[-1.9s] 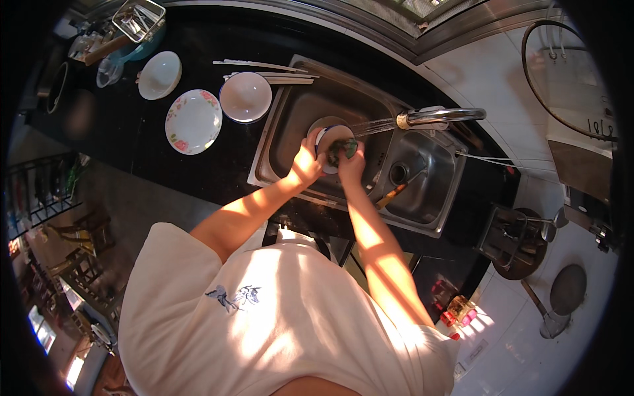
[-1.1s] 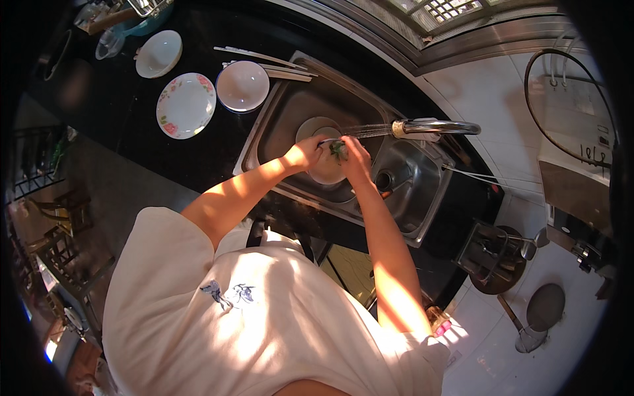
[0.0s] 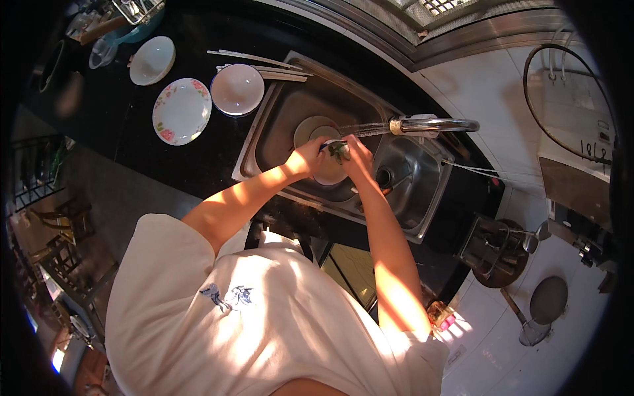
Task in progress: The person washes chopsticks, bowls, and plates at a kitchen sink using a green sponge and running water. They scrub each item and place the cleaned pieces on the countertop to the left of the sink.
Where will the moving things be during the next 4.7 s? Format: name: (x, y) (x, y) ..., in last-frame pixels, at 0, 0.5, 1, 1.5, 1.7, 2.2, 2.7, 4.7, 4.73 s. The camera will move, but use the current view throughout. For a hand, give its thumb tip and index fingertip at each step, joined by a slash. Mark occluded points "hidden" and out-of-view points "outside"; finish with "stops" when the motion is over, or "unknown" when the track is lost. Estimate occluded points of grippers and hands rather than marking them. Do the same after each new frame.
large white bowl with blue flower pattern: (330, 162) (322, 142) (331, 140) (321, 148) (319, 144) (314, 138) (272, 100) (240, 88) (240, 88)
small white bowl with blue flower pattern: (323, 133) (323, 133) (323, 133) (323, 133) (323, 133) (323, 133) (323, 133) (324, 159) (325, 160)
green sponge: (338, 150) (325, 173) (337, 171) (326, 176) (320, 177) (323, 172) (296, 149) hidden hidden
left hand: (321, 151)/(326, 137) (307, 140)/(309, 122) (321, 151)/(316, 133) (319, 164)/(325, 164) (314, 152)/(313, 153) (294, 138)/(294, 140) (244, 94)/(240, 86) (320, 161)/(317, 142) (320, 162)/(318, 143)
right hand: (342, 147)/(347, 141) (326, 167)/(333, 159) (358, 149)/(356, 140) (342, 145)/(330, 142) (346, 148)/(328, 144) (323, 145)/(327, 140) (296, 123)/(297, 136) (326, 161)/(332, 145) (325, 162)/(332, 147)

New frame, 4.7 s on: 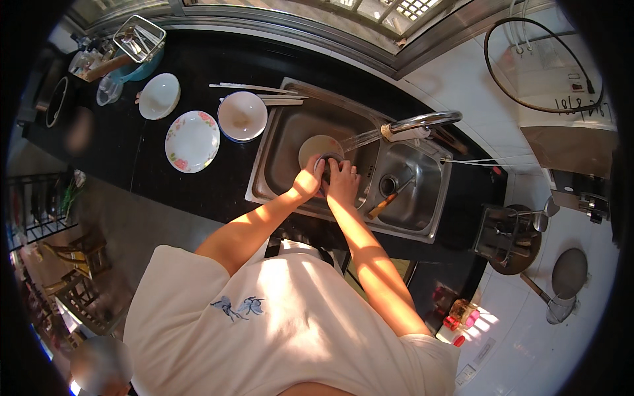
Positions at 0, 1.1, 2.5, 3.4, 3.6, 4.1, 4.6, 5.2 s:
small white bowl with blue flower pattern: (328, 173) (325, 178) (329, 164) (327, 170) (325, 182) (326, 187) (322, 156) (342, 171)
green sponge: hidden (340, 179) (341, 162) (338, 168) (329, 166) (324, 170) (341, 191) (336, 184)
left hand: (324, 176)/(319, 159) (318, 172)/(324, 157) (317, 162)/(323, 146) (315, 166)/(319, 152) (319, 167)/(324, 156) (319, 170)/(325, 160) (307, 153)/(306, 145) (336, 177)/(342, 172)
right hand: (327, 175)/(332, 159) (342, 177)/(344, 165) (333, 160)/(344, 157) (333, 169)/(343, 162) (334, 167)/(340, 155) (334, 167)/(336, 156) (341, 182)/(345, 177) (356, 152)/(348, 153)

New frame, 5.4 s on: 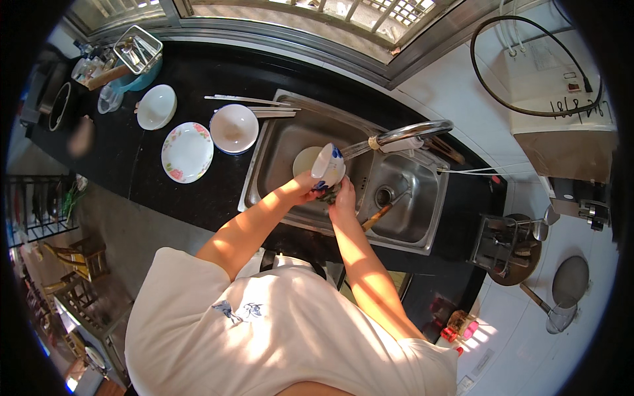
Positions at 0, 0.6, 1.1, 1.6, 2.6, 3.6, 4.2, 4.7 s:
small white bowl with blue flower pattern: (328, 166) (311, 170) (244, 181) (224, 180) stops
white plate with pink flowers: (307, 162) (307, 162) (307, 162) (317, 171) (317, 172) (321, 175) (318, 176) (320, 180)
green sponge: (330, 194) (323, 199) (308, 193) (317, 210) (326, 223) (331, 182) (341, 184) (356, 177)
left hand: (324, 178)/(327, 178) (293, 169)/(293, 161) (236, 190)/(233, 185) (221, 194)/(220, 192) (297, 170)/(297, 168) (301, 160)/(304, 156) (297, 157)/(301, 156) (293, 169)/(298, 170)
right hand: (346, 173)/(338, 172) (318, 170)/(321, 168) (308, 184)/(312, 183) (323, 190)/(324, 194) (329, 194)/(323, 206) (327, 184)/(333, 176) (337, 188)/(345, 181) (344, 185)/(356, 174)

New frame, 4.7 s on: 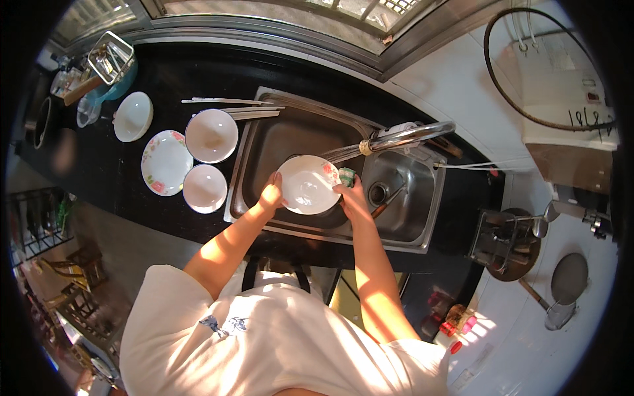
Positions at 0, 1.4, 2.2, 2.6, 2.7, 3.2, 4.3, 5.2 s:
white plate with pink flowers: (308, 184) (321, 175) (318, 159) (312, 173) (309, 171) (312, 173) (315, 167) (320, 169)
green sponge: (347, 177) (337, 182) (332, 186) (343, 150) (322, 155) (339, 152) (361, 161) (366, 152)
left hand: (280, 172)/(286, 171) (315, 190)/(311, 182) (318, 172)/(311, 164) (308, 168)/(309, 163) (305, 166)/(305, 161) (316, 184)/(311, 178) (311, 161)/(309, 158) (314, 175)/(314, 172)
right hand: (334, 186)/(348, 173) (336, 150)/(337, 151) (341, 163)/(331, 158) (331, 149)/(337, 148) (316, 153)/(325, 147) (326, 149)/(333, 145) (355, 151)/(351, 152) (355, 150)/(364, 147)

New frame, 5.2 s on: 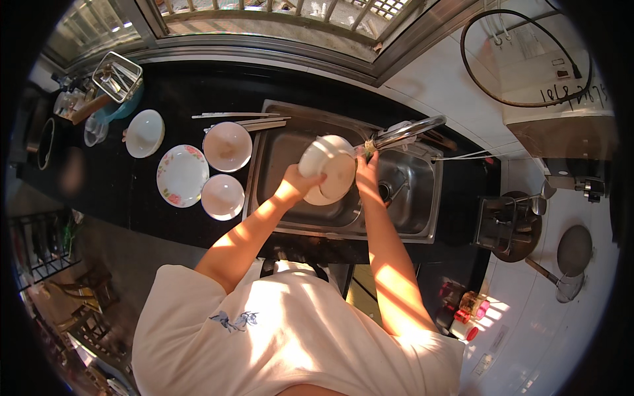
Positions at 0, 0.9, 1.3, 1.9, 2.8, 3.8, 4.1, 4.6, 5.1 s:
white plate with pink flowers: (328, 170) (334, 166) (342, 172) (342, 171) (319, 184) (330, 166) (329, 164) (331, 169) (329, 182)
green sponge: (368, 151) (379, 163) (343, 147) (325, 153) (353, 167) (344, 169) (346, 175) (349, 167) (337, 165)
left hand: (324, 175)/(323, 173) (304, 149)/(311, 148) (319, 151)/(323, 151) (315, 149)/(318, 146) (310, 158)/(308, 156) (313, 146)/(315, 139) (306, 155)/(308, 148) (318, 149)/(319, 149) (327, 155)/(327, 155)
right hand: (357, 150)/(365, 147) (365, 160)/(381, 159) (336, 155)/(345, 145) (324, 158)/(332, 149) (357, 152)/(367, 161) (343, 160)/(347, 155) (349, 165)/(355, 157) (350, 160)/(355, 152) (339, 161)/(336, 152)

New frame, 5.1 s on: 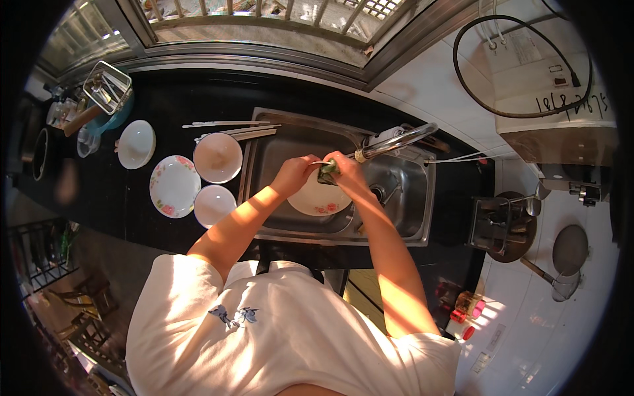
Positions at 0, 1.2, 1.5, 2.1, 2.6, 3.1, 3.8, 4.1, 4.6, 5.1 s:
white plate with pink flowers: (320, 190) (318, 193) (318, 171) (319, 176) (321, 195) (320, 166) (325, 179) (319, 188) (318, 167) (320, 188)
green sponge: (328, 172) (328, 177) (333, 178) (335, 179) (330, 181) (330, 183) (359, 172) (329, 172) (326, 175) (354, 164)
left hand: (317, 163)/(318, 162) (318, 168)/(320, 163) (291, 157)/(294, 154) (295, 158)/(298, 158) (317, 171)/(319, 169) (294, 155)/(298, 157) (312, 192)/(313, 181) (327, 187)/(322, 175) (317, 167)/(310, 162) (314, 178)/(311, 171)
right hand: (330, 168)/(327, 160) (326, 174)/(326, 167) (339, 171)/(344, 168) (340, 170)/(345, 171) (334, 176)/(333, 169) (336, 178)/(339, 177) (361, 165)/(367, 163) (323, 178)/(328, 161) (324, 175)/(331, 159) (344, 164)/(341, 164)

